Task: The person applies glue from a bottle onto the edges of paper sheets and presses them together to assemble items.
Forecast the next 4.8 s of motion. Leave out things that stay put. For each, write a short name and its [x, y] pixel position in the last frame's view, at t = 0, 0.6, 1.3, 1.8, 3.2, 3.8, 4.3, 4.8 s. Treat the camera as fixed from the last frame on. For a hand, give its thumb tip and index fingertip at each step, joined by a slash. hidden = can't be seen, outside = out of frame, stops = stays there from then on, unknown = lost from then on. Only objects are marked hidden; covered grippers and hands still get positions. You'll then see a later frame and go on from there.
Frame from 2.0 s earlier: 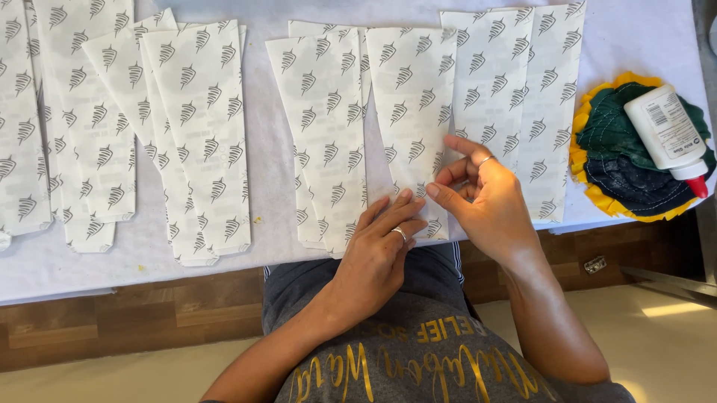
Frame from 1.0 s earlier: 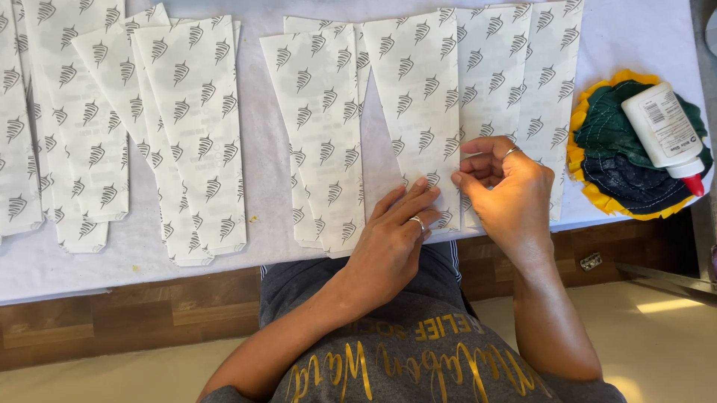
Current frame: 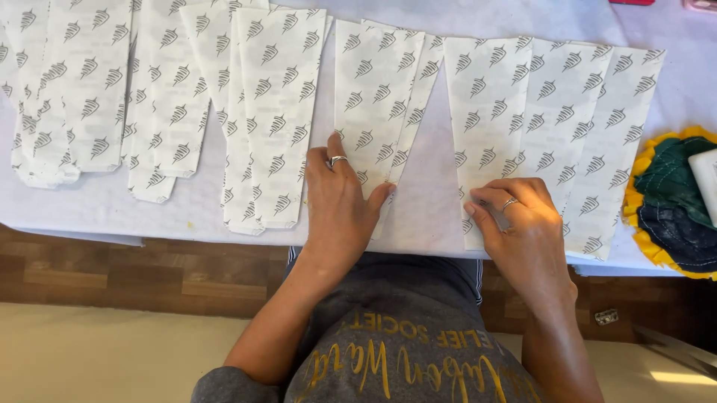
white leaf-print paper sleeve: [372, 118] [409, 114] [444, 128] [442, 132] [443, 138] [450, 139] stops
white leaf-print paper sleeve: hidden hidden [353, 113] [353, 113] [360, 114] [407, 118] [386, 130] [391, 131]
left hand: [391, 187]/[335, 136] [386, 167]/[347, 138] [417, 222]/[418, 211] [433, 244]/[427, 248] [363, 197]/[321, 161] [366, 190]/[361, 188] [373, 213]/[375, 197] [383, 230]/[377, 220]
right hand: [469, 203]/[477, 199] [456, 189]/[460, 168] [459, 178]/[473, 159] [439, 253]/[442, 246] [447, 246]/[451, 248] [448, 245]/[451, 247] [402, 249]/[406, 240] [393, 245]/[392, 245]

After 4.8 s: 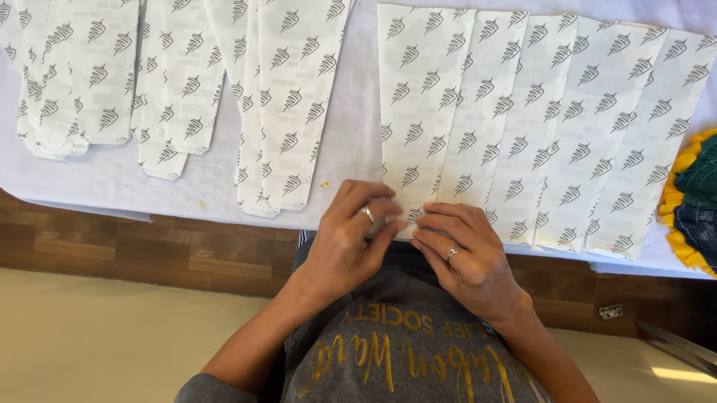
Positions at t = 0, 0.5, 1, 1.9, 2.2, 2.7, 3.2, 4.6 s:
white leaf-print paper sleeve: [297, 90] [297, 90] [297, 90] [361, 109] [380, 118] [365, 113] [357, 110] [367, 109]
white leaf-print paper sleeve: hidden hidden hidden [258, 99] [258, 99] [258, 99] [258, 99] [268, 61]
left hand: [403, 218]/[398, 208] [403, 227]/[397, 230] [355, 204]/[366, 203] [336, 168]/[302, 119] [354, 184]/[326, 147] [351, 176]/[327, 146] [348, 226]/[345, 223] [249, 117]/[226, 126]
right hand: [413, 234]/[413, 234] [413, 228]/[418, 232] [415, 230]/[420, 232] [416, 231]/[419, 234] [406, 232]/[413, 227] [359, 235]/[364, 230] [358, 226]/[361, 227] [369, 224]/[375, 230]

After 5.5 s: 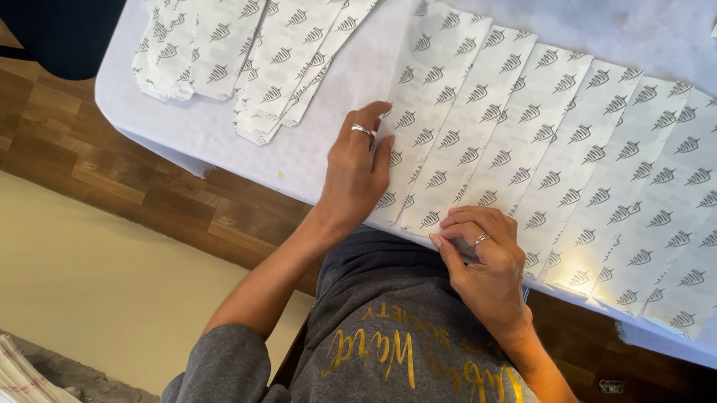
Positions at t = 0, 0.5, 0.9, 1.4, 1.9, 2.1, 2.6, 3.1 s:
stack of leaf-print paper sleeves: [289, 56] [289, 56] [289, 56] [289, 56] [289, 56] [289, 56] [304, 28] [302, 29]
left hand: [385, 134]/[380, 118] [369, 204]/[372, 187] [370, 215]/[370, 207] [371, 209]/[366, 208] [368, 204]/[363, 203] [353, 195]/[360, 197] [318, 81]/[260, 36] [319, 80]/[272, 59]
right hand: [436, 231]/[443, 238] [396, 226]/[403, 212] [378, 220]/[386, 214] [383, 213]/[387, 218] [384, 212]/[389, 212] [386, 212]/[388, 210] stops

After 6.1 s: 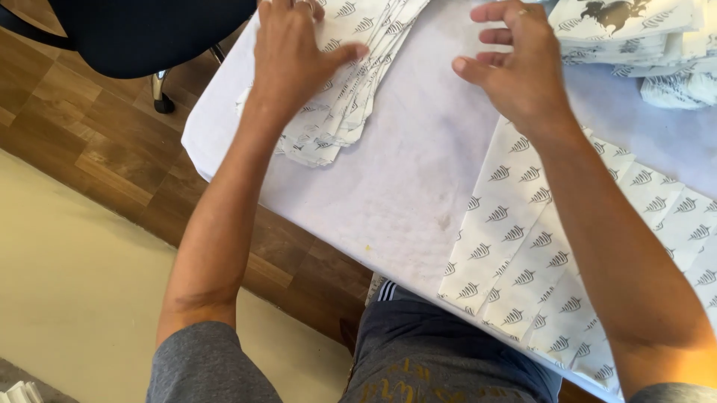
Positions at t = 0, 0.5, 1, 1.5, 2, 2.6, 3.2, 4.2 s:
white leaf-print paper sleeve: hidden [317, 44] [475, 133] [499, 166] [490, 171] [496, 176] [494, 177] [489, 174]
white leaf-print paper sleeve: hidden hidden [467, 130] [459, 139] [436, 137] stops
stack of leaf-print paper sleeves: [342, 73] [318, 80] stops
left hand: [368, 61]/[317, 32] [302, 28]/[297, 29] [420, 151]/[410, 157] [412, 161]/[404, 167] [426, 228]/[425, 219] [427, 266]/[424, 266] [430, 265]/[427, 263] [429, 262]/[425, 251]
right hand: [455, 59]/[474, 18] [595, 220]/[611, 209] [529, 270]/[538, 224] [482, 225]/[510, 216] [478, 228]/[491, 229] [439, 274]/[446, 274] [439, 273]/[443, 273] [438, 263]/[445, 267]

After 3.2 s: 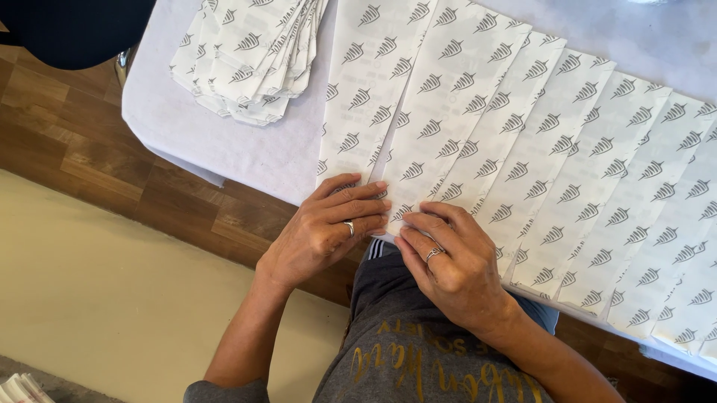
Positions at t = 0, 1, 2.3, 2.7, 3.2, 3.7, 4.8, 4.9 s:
white leaf-print paper sleeve: [369, 87] [369, 87] [376, 99] [378, 99] [381, 93] [433, 100] [445, 114] [445, 114]
left hand: [386, 224]/[385, 223] [389, 222]/[382, 211] [326, 200]/[324, 205] [330, 200]/[327, 201] [322, 192]/[329, 192] [409, 181]/[421, 201] [704, 360]/outside [682, 362]/outside
right hand: [399, 232]/[403, 232] [399, 222]/[405, 225] [341, 211]/[349, 215] [341, 205]/[353, 214] [350, 205]/[357, 209] outside outside outside

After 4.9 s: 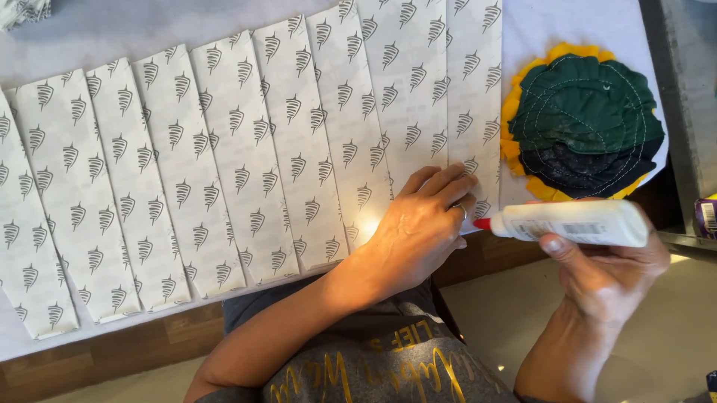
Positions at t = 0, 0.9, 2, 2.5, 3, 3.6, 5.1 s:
white glue bottle with red tip: [569, 224] [613, 232] [596, 220] [528, 226] [507, 231] [488, 231] [438, 243]
left hand: [455, 241]/[461, 212] [471, 228]/[463, 208] [440, 210]/[459, 207] [420, 237]/[416, 226] [423, 245]/[415, 228] [391, 218]/[416, 225] [363, 237]/[362, 249]
right hand: [547, 239]/[580, 209] [597, 241]/[631, 222] [589, 226]/[614, 218] [522, 241]/[546, 210] [499, 245]/[525, 215] [483, 246]/[508, 213] [441, 257]/[465, 219]

